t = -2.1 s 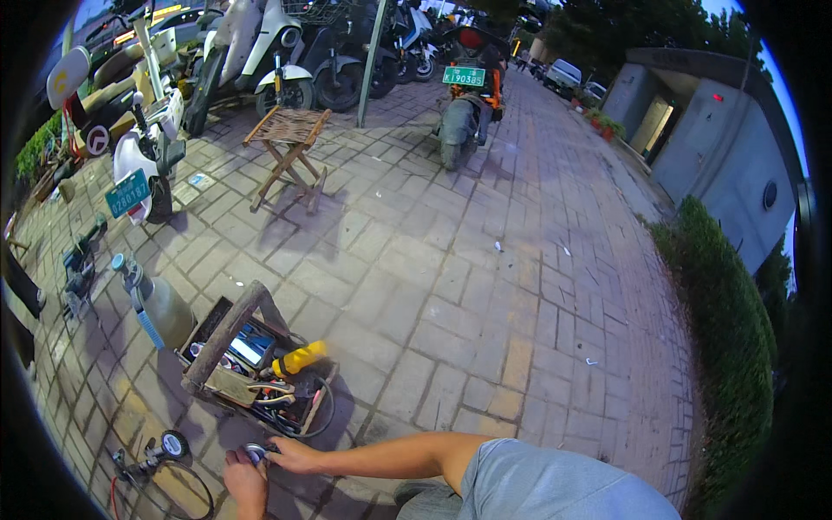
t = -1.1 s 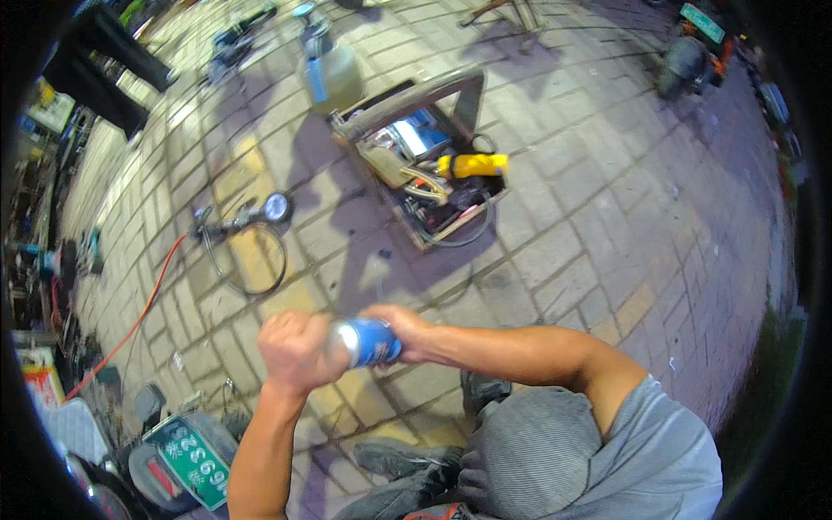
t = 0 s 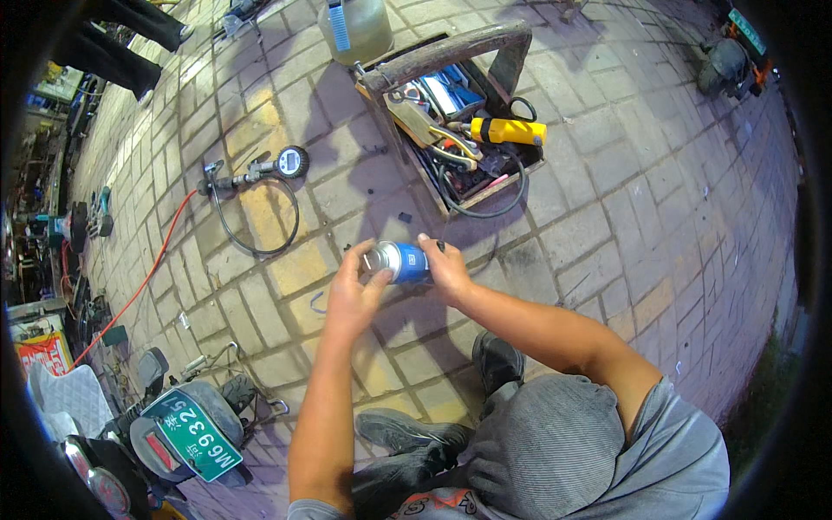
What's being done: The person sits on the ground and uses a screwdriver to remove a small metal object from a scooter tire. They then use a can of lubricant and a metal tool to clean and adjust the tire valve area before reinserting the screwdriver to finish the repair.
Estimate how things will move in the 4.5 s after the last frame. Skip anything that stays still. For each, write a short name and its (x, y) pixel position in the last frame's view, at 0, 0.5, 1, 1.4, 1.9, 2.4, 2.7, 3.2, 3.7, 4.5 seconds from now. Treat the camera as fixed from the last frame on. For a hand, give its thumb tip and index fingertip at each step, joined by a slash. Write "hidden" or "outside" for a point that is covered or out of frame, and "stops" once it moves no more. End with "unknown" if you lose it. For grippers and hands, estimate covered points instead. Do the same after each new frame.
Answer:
blue metal can: (406, 261) (418, 212) stops
silver can cap with brush: (372, 260) (413, 207) (414, 204) (409, 200) (381, 200) (369, 203) (359, 201) (365, 203) (378, 200) (359, 245)
blue-handled screwdriver-style reamer: (441, 246) (437, 244) (437, 238) (437, 237) (452, 239) (438, 232) (438, 235) (436, 237) (447, 254) (363, 268)
left hand: (390, 273)/(373, 249) (420, 221)/(405, 201) (427, 216)/(398, 197) (417, 210)/(393, 198) (386, 210)/(364, 197) (365, 209)/(352, 198) (357, 204)/(347, 196) (363, 209)/(349, 199) (390, 207)/(367, 192) (418, 426)/(419, 393)
right hand: (422, 238)/(416, 249) (421, 249)/(417, 233) (422, 244)/(417, 227) (419, 241)/(417, 231) (446, 241)/(445, 251) (429, 235)/(434, 237) (433, 239)/(440, 250) (431, 243)/(439, 254) (444, 260)/(451, 276) (368, 292)/(361, 268)

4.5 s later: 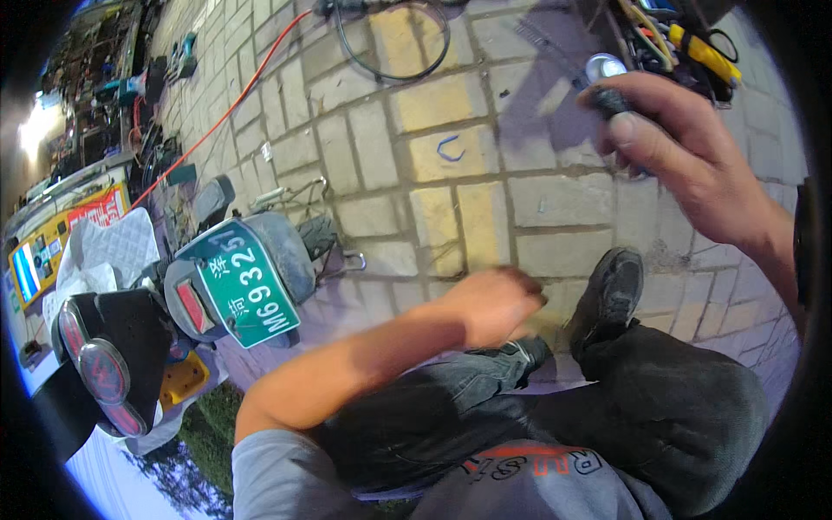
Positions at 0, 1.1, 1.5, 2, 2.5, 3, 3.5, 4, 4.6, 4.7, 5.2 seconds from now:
blue-handled screwdriver-style reamer: (605, 101) (362, 276) (362, 277) (359, 267) (353, 266) (333, 261) (343, 268) (327, 261) (329, 271) (337, 270) (320, 282)
left hand: (528, 333)/(540, 293) (286, 274)/(292, 261) (289, 272)/(293, 262) (285, 273)/(292, 260) (286, 273)/(294, 260) (288, 272)/(294, 260) (283, 274)/(294, 271) (284, 274)/(290, 264) (281, 273)/(290, 258) (286, 270)/(296, 258) (287, 274)/(294, 269)
right hand: (615, 133)/(589, 103) (362, 286)/(373, 280) (361, 287)/(373, 284) (362, 277)/(374, 271) (358, 277)/(369, 269) (325, 266)/(336, 273) (352, 283)/(361, 275) (329, 268)/(338, 269) (325, 283)/(340, 281) (328, 271)/(347, 267) (309, 275)/(312, 294)

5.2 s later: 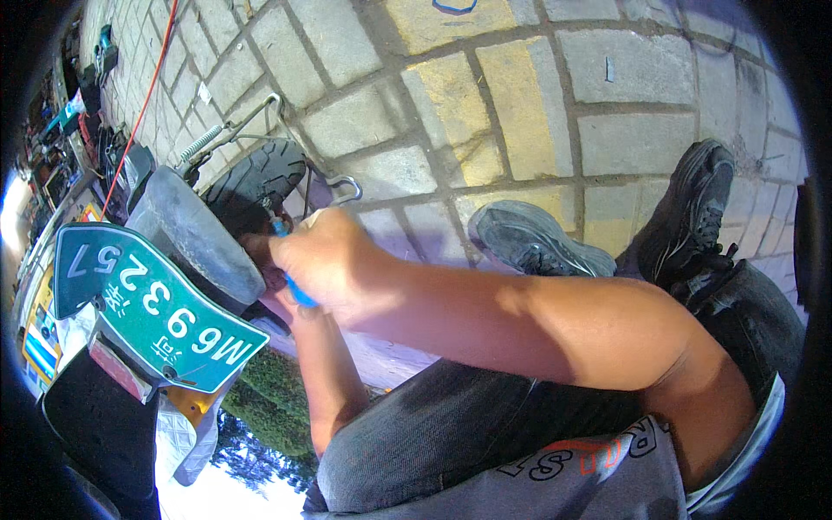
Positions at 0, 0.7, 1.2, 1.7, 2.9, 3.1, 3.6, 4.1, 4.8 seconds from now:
blue-handled screwdriver-style reamer: (285, 247) (299, 209) (333, 214) stops
left hand: (250, 239)/(261, 226) (240, 236)/(254, 214) (431, 237)/(432, 219) (461, 254)/(470, 229) (512, 298)/(503, 267) (509, 301)/(500, 271) (504, 297)/(491, 264) (507, 290)/(496, 252) (530, 305)/(519, 260)
right hand: (269, 238)/(281, 265) (317, 221)/(319, 197) (534, 172)/(519, 114) unknown

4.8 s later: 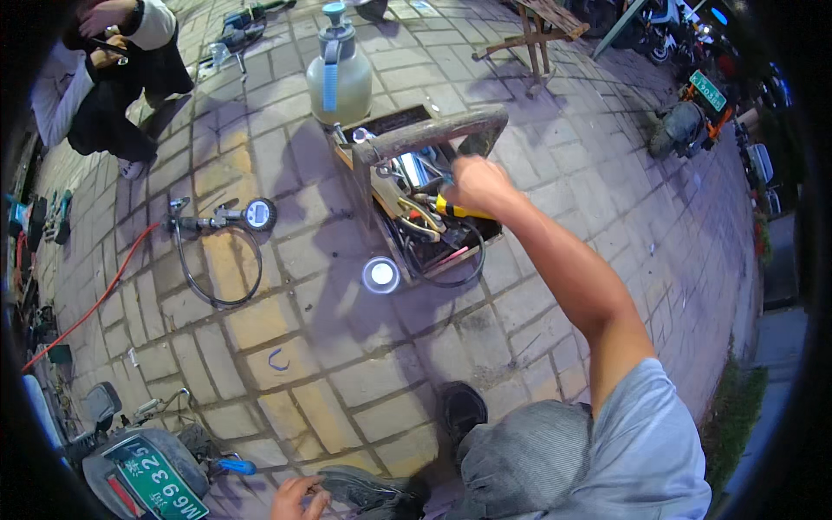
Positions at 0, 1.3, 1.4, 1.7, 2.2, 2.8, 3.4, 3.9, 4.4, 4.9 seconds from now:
blue-handled plug insertion tool: (449, 179) (330, 473) (316, 490) (340, 420) (319, 513) (318, 504) (326, 498) (321, 494) (303, 483) (304, 472)
tire plug strip with blue film: hidden (298, 461) (270, 494) (270, 473) outside (263, 515) (251, 491) (258, 474) (248, 465) (245, 486)
left hand: (326, 500)/(318, 484) (260, 502)/(240, 477) outside/(235, 510) outside outside outside/(258, 508) (238, 507)/(243, 477) (242, 473)/(257, 462) (254, 463)/(272, 441) (222, 496)/(231, 466)
right hand: (453, 191)/(461, 180) (322, 496)/(314, 468) (311, 510)/(306, 486) (354, 443)/(358, 410) outside/(276, 519) outside/(275, 513) (283, 504)/(255, 493) (289, 491)/(257, 484) (245, 494)/(233, 469) (253, 497)/(244, 465)

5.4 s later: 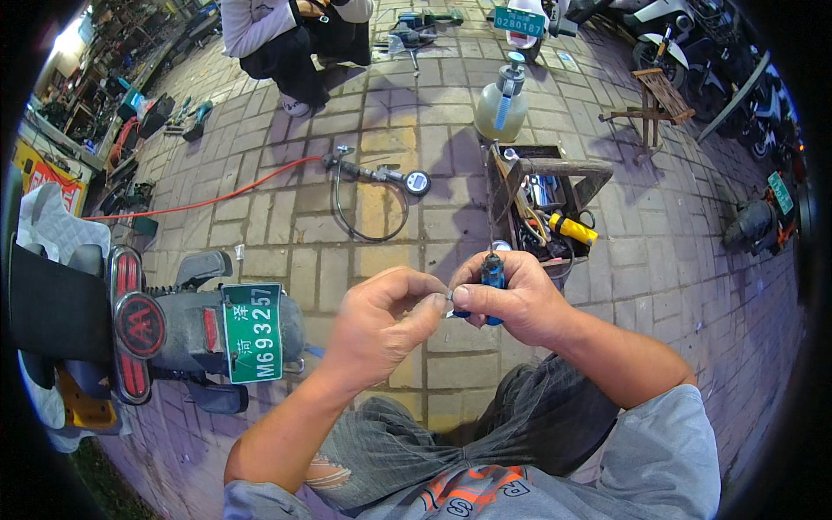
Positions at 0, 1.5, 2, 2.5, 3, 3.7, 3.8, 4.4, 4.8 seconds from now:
blue-handled plug insertion tool: (493, 272) (492, 284) (488, 286) (488, 290) (526, 248) (481, 276) (483, 292) (480, 301) (483, 304)
tire plug strip with blue film: (450, 302) (455, 320) (445, 311) (440, 300) (469, 277) (411, 286) (403, 274) (403, 288) (406, 295)
left hand: (440, 300)/(441, 296) (447, 322)/(450, 318) (437, 313)/(440, 309) (434, 309)/(431, 302) (409, 286)/(409, 276) (404, 279)/(402, 261) (385, 276)/(385, 256) (391, 284)/(388, 265) (394, 289)/(393, 275)
right hand: (456, 295)/(454, 296) (459, 316)/(460, 315) (454, 311)/(457, 298) (449, 307)/(452, 297) (486, 254)/(482, 258) (474, 290)/(469, 280) (481, 308)/(479, 292) (476, 316)/(470, 296) (476, 319)/(474, 287)

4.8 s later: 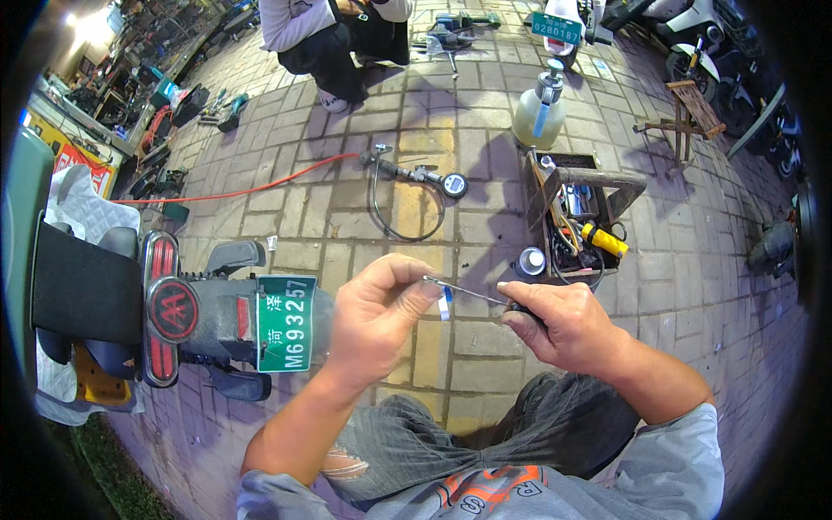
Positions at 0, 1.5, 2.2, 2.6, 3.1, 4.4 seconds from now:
blue-handled plug insertion tool: (516, 308) hidden (505, 300) (520, 303) (516, 301) (492, 314)
tire plug strip with blue film: (443, 294) hidden (431, 267) (459, 244) (431, 303) (465, 279)
left hand: (433, 287)/(431, 274) (426, 330)/(418, 327) (447, 287)/(448, 273) (392, 253)/(402, 262) (429, 310)/(433, 297) (460, 318)/(458, 323)
right hand: (508, 322)/(509, 291) (462, 339)/(474, 326) (496, 314)/(495, 290) (523, 306)/(501, 302) (516, 312)/(515, 281) (482, 320)/(490, 315)

